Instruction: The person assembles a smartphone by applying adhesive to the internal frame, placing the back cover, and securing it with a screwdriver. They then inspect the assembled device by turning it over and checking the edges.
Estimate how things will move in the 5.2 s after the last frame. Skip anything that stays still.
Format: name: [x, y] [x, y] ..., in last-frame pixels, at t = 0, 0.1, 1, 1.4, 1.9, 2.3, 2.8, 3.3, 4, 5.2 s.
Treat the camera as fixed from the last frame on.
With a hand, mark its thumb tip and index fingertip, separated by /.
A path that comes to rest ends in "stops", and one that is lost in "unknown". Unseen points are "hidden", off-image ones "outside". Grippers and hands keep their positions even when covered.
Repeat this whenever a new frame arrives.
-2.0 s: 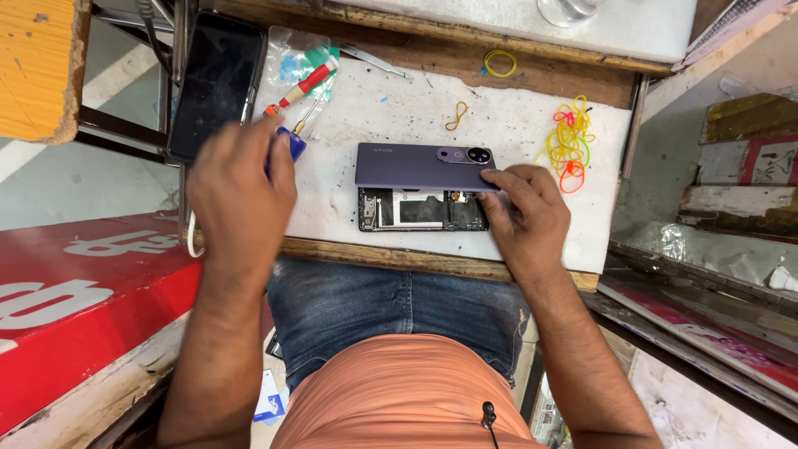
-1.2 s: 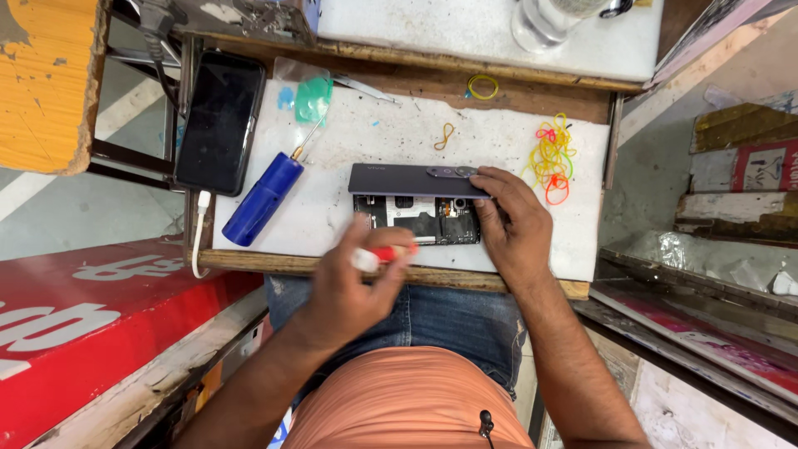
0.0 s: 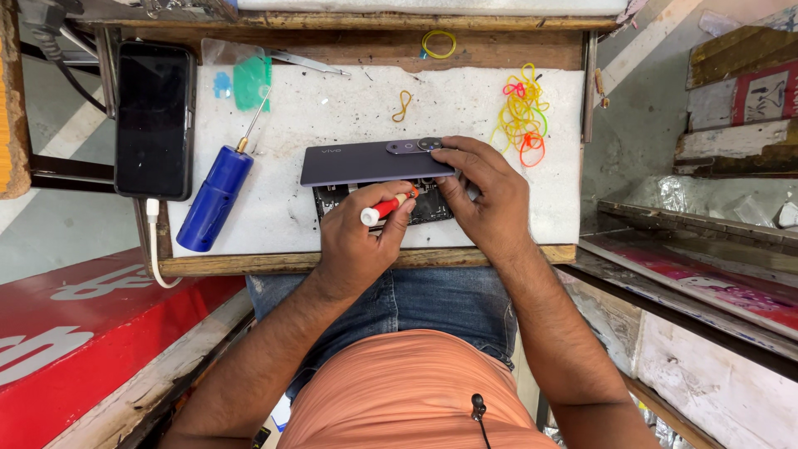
red and white screwdriver: [389, 206] [389, 206] [392, 214] [392, 214] [394, 211] [394, 212] [391, 218] [392, 220] [393, 220] [236, 236]
left hand: [412, 204]/[393, 190] [411, 203]/[393, 189] [414, 205]/[398, 192] [415, 207]/[398, 193] [417, 204]/[399, 191] [417, 203]/[401, 189] [415, 204]/[401, 192] [414, 208]/[400, 195] [416, 207]/[402, 193] [277, 228]/[178, 211]

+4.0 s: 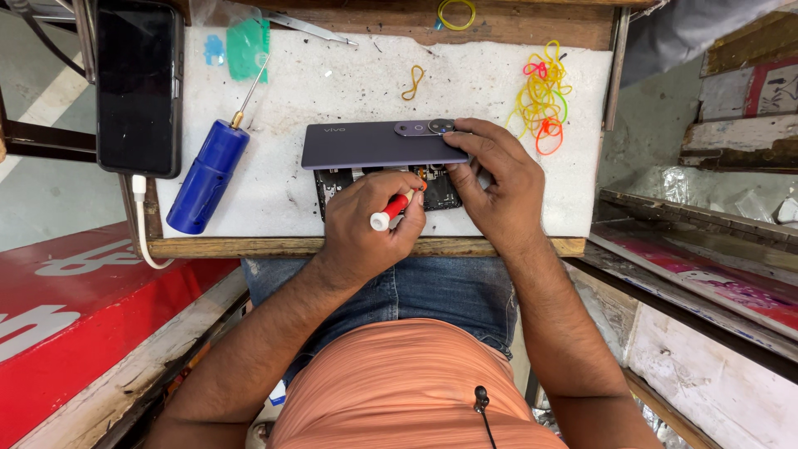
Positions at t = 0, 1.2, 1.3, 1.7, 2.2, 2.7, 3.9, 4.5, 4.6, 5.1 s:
red and white screwdriver: [398, 206] [231, 219] [193, 207] [254, 189] [253, 194] [380, 177] [380, 176] stops
left hand: [422, 193]/[409, 178] [275, 211]/[167, 190] [234, 198]/[113, 194] [284, 182]/[216, 169] [287, 185]/[204, 173] [413, 179]/[362, 162] [407, 176]/[362, 159] [407, 175]/[359, 155] stops

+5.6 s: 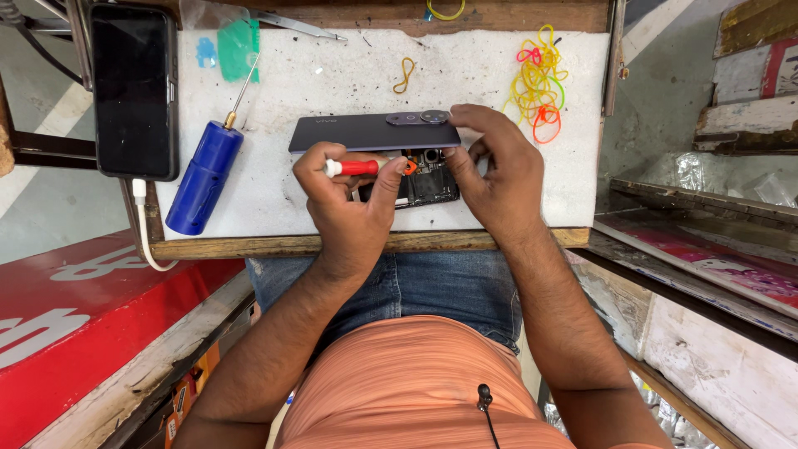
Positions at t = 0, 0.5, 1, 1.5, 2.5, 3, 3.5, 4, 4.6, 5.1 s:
red and white screwdriver: [370, 167] [365, 160] [366, 159] [370, 166] [386, 182] [401, 174] [407, 173] [424, 165] hidden hidden
left hand: [397, 163]/[345, 147] [390, 155]/[337, 137] [391, 156]/[339, 138] [392, 166]/[338, 138] [416, 184]/[374, 164] [426, 178]/[396, 149] [431, 175]/[409, 149] [425, 187]/[469, 155] [428, 179]/[465, 137] [427, 177]/[461, 134]
right hand: [449, 146]/[458, 118] [431, 179]/[432, 151] [429, 181]/[432, 155] [431, 177]/[436, 159] [440, 172]/[436, 150] [437, 169]/[435, 145] [438, 167]/[436, 146] [452, 160]/[444, 147] [453, 156]/[442, 141] [454, 153]/[445, 139]

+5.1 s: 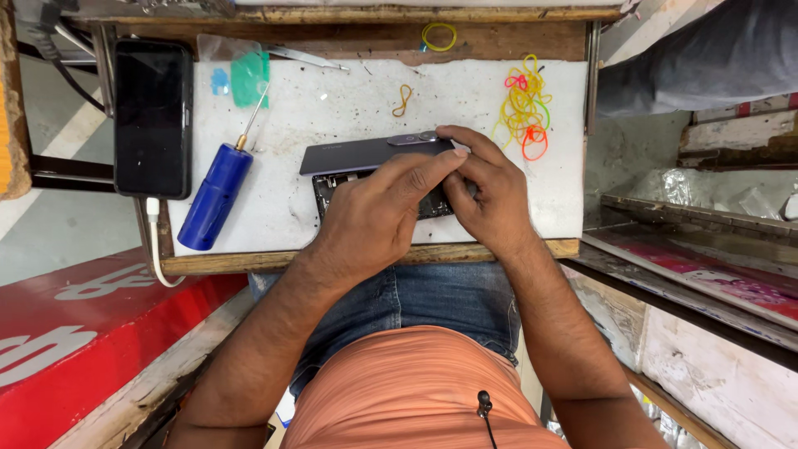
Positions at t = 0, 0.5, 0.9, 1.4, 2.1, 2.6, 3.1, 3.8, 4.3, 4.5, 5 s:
red and white screwdriver: hidden hidden [418, 171] [422, 171] [342, 128] [325, 101] [310, 120] stops
purple phone back cover: [378, 153] [379, 154] [380, 152] [381, 152] [383, 151] [384, 153] [388, 148] [395, 190] [391, 196] stops
left hand: [425, 193]/[456, 153] [426, 198]/[460, 163] [427, 188]/[458, 159] [431, 198]/[457, 165] [357, 136]/[321, 83] [349, 115]/[335, 62] [352, 166]/[376, 136] [396, 235]/[394, 177] [393, 244]/[392, 183] [388, 235]/[380, 173] [391, 242]/[387, 177]
right hand: [450, 171]/[441, 158] [451, 176]/[445, 165] [450, 175]/[441, 160] [449, 173]/[442, 160] [452, 174]/[442, 160] [453, 173]/[443, 160] [460, 175]/[442, 166] [504, 170]/[486, 165] [521, 191]/[518, 190] [499, 204]/[502, 168] [481, 218]/[484, 171]

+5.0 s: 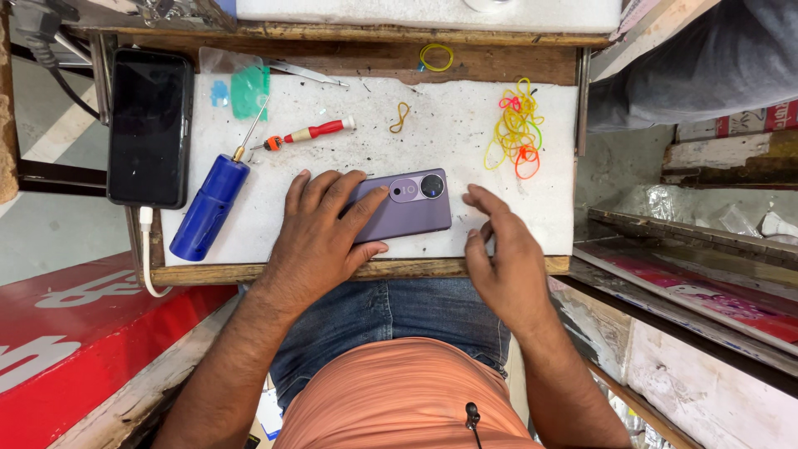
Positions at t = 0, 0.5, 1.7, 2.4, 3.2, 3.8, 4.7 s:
purple phone back cover: [384, 208] [386, 206] [407, 188] [427, 218] [437, 229] [436, 231] [452, 240]
smartphone body with exposed internals: [384, 212] [385, 210] [406, 186] [428, 218] [436, 229] [437, 230] [448, 241]
left hand: [384, 254]/[382, 190] [385, 254]/[374, 187] [408, 247]/[388, 188] [426, 273]/[404, 220] [430, 279]/[411, 236] [428, 289]/[412, 241] [416, 270]/[404, 248]
right hand: [474, 232]/[477, 186] [468, 218]/[475, 180] [507, 177]/[453, 122] [542, 226]/[495, 153] [561, 227]/[511, 152] [459, 246]/[494, 157] [512, 227]/[533, 161]

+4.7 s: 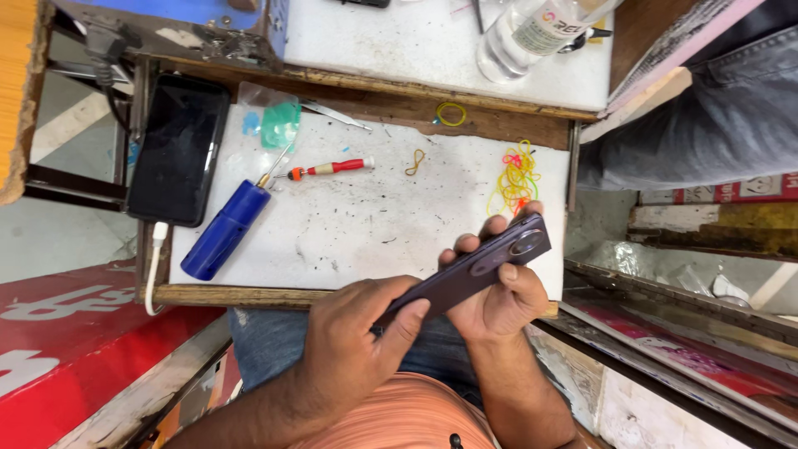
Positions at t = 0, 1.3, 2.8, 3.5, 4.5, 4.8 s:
purple phone back cover: [459, 278] [414, 236] [431, 298] [427, 297] [403, 296] [400, 284]
smartphone body with exposed internals: [459, 278] [414, 236] [431, 298] [427, 297] [403, 296] [400, 284]
left hand: [425, 304]/[415, 282] [416, 247]/[409, 229] [424, 311]/[419, 293] [413, 302]/[424, 273] [402, 291]/[416, 261] [398, 275]/[409, 249]
right hand: [512, 270]/[533, 212] [519, 262]/[506, 233] [475, 282]/[460, 257] [455, 276]/[450, 297] [583, 228]/[600, 200] [558, 256]/[525, 239]

